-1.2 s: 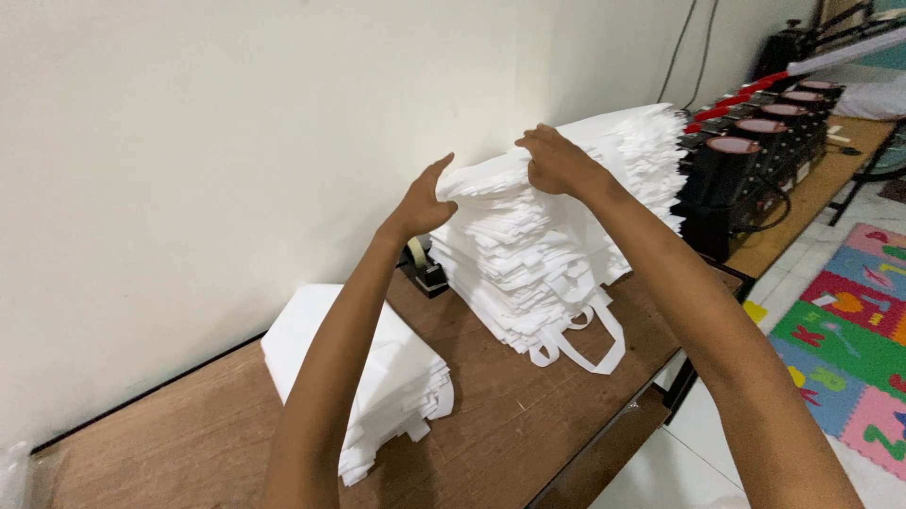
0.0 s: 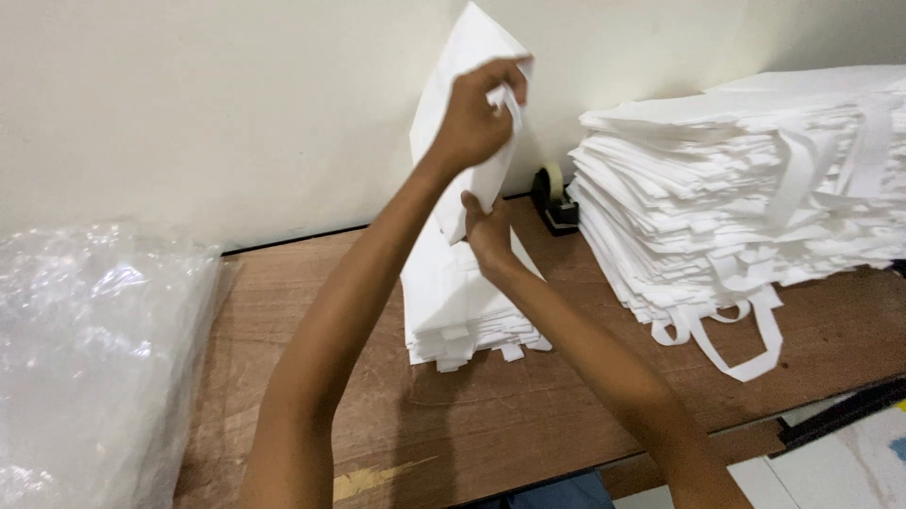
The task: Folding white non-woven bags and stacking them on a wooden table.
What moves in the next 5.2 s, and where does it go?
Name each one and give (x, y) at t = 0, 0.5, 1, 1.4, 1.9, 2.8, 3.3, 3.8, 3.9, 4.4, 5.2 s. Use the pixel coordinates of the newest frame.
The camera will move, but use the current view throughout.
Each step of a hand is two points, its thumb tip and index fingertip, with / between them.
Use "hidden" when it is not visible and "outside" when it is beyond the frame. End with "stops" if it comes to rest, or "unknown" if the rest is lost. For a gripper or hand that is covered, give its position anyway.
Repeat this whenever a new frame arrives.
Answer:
white non-woven bag: (467, 120) (453, 230) (452, 247) (462, 255) (460, 254) (492, 260) (492, 260) (492, 260) (492, 260) (492, 260) hidden
white non-woven bag: (679, 112) (679, 112) (679, 112) (679, 112) (679, 112) (679, 112) (718, 112) (640, 88) (598, 78) (422, 118) (450, 246)
left hand: (496, 109)/(516, 107) (517, 274)/(529, 276) (435, 205)/(423, 189) (427, 279)/(404, 283) (429, 275)/(411, 272) (626, 123)/(634, 73) (658, 140)/(689, 124) (599, 52)/(627, 41) (574, 32)/(596, 13) (526, 175)/(541, 175) (411, 266)/(387, 264)
right hand: (466, 194)/(465, 194) (412, 258)/(391, 279) (475, 238)/(478, 238) (514, 251)/(519, 252) (514, 255)/(510, 266) (731, 55)/(721, 39) (789, 129)/(782, 108) (678, 119)/(693, 84) (646, 112)/(657, 96) (448, 226)/(441, 226) (504, 241)/(520, 245)

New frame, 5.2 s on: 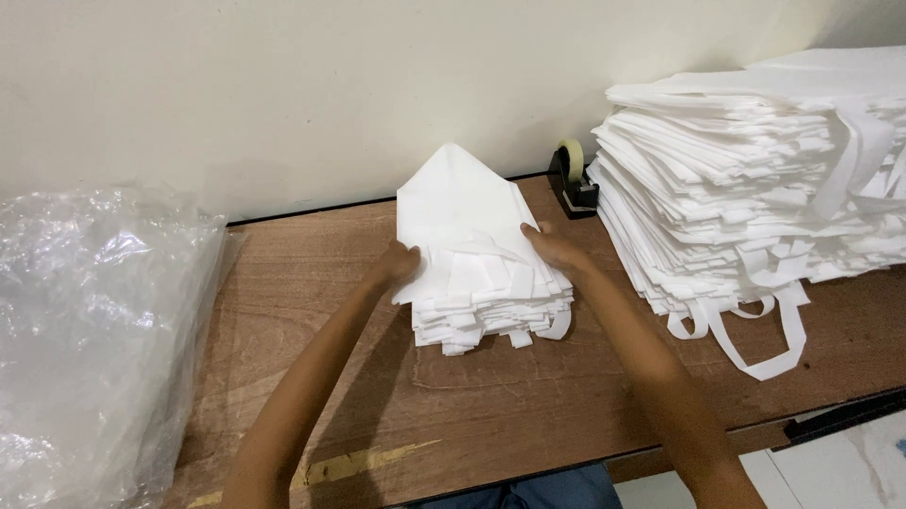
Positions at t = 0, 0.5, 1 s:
white non-woven bag: (464, 226) (477, 229) (494, 245)
left hand: (423, 245)/(398, 242) (422, 222)/(396, 225) (579, 99)/(556, 77)
right hand: (520, 223)/(537, 228) (534, 219)/(549, 211) (678, 111)/(680, 80)

